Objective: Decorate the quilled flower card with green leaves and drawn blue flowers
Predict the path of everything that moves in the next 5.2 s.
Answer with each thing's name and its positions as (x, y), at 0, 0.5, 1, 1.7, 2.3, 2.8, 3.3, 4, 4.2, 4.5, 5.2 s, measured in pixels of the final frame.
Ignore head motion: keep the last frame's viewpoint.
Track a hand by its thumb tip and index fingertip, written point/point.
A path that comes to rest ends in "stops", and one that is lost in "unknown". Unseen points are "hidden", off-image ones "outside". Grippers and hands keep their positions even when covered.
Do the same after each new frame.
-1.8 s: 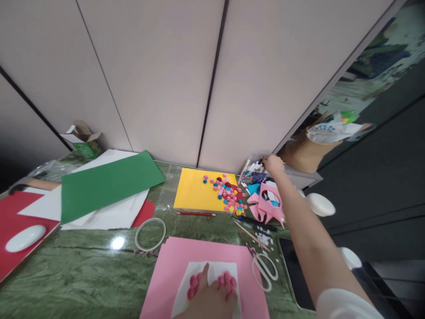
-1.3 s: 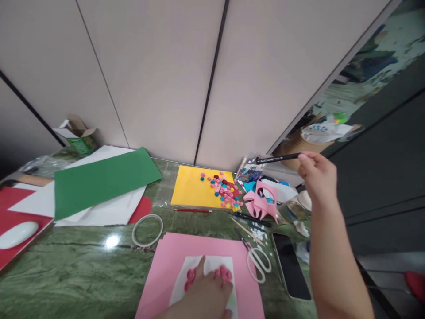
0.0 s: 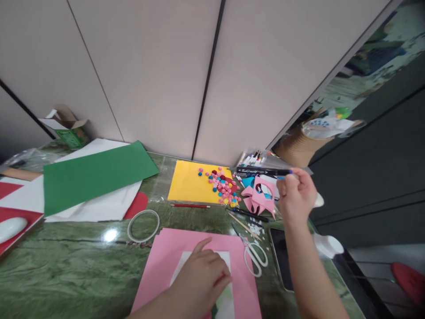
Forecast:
black marker with purple end: (264, 171) (228, 191) (224, 196) (212, 233) (214, 241) (221, 248) (242, 260) (244, 263) (238, 265) stops
left hand: (229, 277)/(230, 283) (220, 247)/(216, 257) (220, 248)/(215, 259) (196, 221)/(206, 225) (195, 221)/(200, 225) (205, 228)/(207, 239) (218, 250)/(223, 256) outside outside outside outside
right hand: (288, 175)/(289, 173) (241, 212)/(242, 215) (229, 212)/(233, 209) (225, 263)/(231, 275) (226, 270)/(235, 276) (211, 235)/(212, 220) (220, 245)/(225, 237) (228, 259)/(233, 259) (220, 263)/(224, 261) stops

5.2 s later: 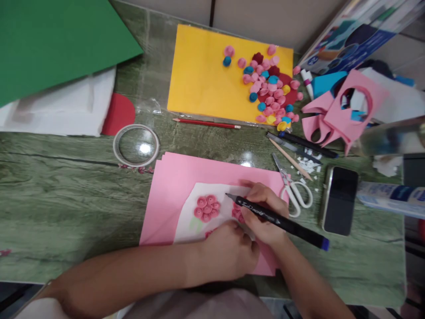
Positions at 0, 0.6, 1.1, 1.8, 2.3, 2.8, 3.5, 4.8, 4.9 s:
black marker with purple end: (278, 221) (278, 218) (282, 219) (362, 204) (422, 94) outside hidden (325, 78) (321, 74)
clear plastic marker pack: (352, 37) (352, 37) (352, 37) (352, 37) (352, 37) (356, 27) (266, 126) (221, 135) (222, 137)
right hand: (243, 207)/(250, 210) (244, 204)/(252, 206) (247, 206)/(255, 206) (316, 171)/(333, 159) unknown

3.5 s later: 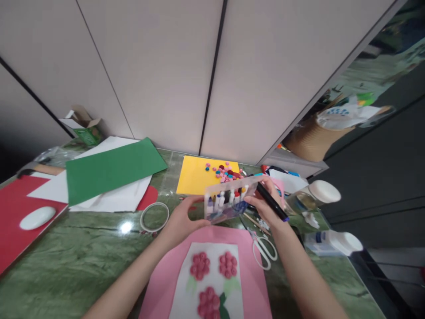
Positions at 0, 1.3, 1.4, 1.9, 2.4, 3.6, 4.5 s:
black marker with purple end: (272, 202) (231, 189) (229, 188) (227, 194) (226, 194) (223, 195) hidden
clear plastic marker pack: (228, 200) (208, 207) (209, 208) (208, 207) (209, 207) (209, 209) (214, 206)
left hand: (207, 220)/(204, 200) (192, 215)/(196, 211) (192, 216)/(196, 210) (193, 216)/(196, 209) (195, 218)/(198, 210) (194, 217)/(196, 209) (194, 216)/(196, 207)
right hand: (244, 196)/(255, 182) (239, 198)/(225, 189) (239, 199)/(223, 188) (240, 211)/(227, 200) (231, 208)/(221, 202) (228, 206)/(218, 197) (220, 225)/(210, 214)

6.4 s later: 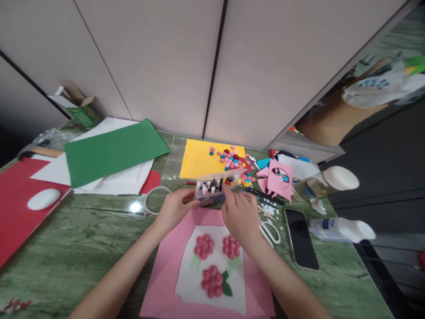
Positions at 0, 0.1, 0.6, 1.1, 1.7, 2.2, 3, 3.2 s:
right hand: (228, 201)/(222, 186) (225, 201)/(219, 189) (225, 192)/(223, 179) (219, 180)/(218, 178) (220, 179)/(219, 176) (222, 183)/(224, 180) (267, 181)/(265, 177) (269, 185)/(267, 177)

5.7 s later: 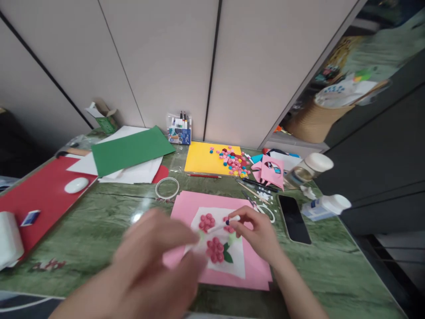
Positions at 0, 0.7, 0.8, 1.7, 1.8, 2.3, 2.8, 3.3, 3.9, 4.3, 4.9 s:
white marker with dark blue band: (222, 225) (194, 208) (194, 208) (196, 207) (197, 208) (199, 211) (205, 217) (205, 234) (200, 232) (200, 235) (252, 214)
small white marker cap: (235, 219) (201, 191) (202, 194) (204, 200) (204, 201) (206, 201) (214, 203) (225, 211) (229, 187) (226, 183) (226, 183)
right hand: (230, 220)/(229, 218) (252, 155)/(251, 156) (248, 153)/(247, 154) (252, 156)/(251, 157) (255, 160)/(255, 161) (270, 187)/(265, 186) (228, 207)/(223, 202) (219, 209)/(222, 213) (226, 188)/(226, 187) (219, 223)/(212, 220) (234, 211)/(238, 213)

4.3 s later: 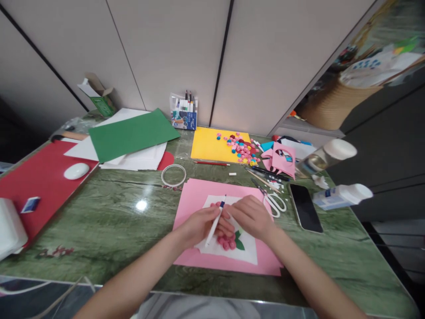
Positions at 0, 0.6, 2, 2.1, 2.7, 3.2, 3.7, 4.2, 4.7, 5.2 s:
white marker with dark blue band: (214, 224) (269, 204) (250, 207) (249, 206) (250, 206) (250, 205) (251, 206) stops
left hand: (222, 208)/(228, 221) (257, 246)/(254, 224) (247, 240)/(245, 223) stops
right hand: (234, 212)/(226, 209) (248, 201)/(252, 202) (235, 198)/(240, 205) stops

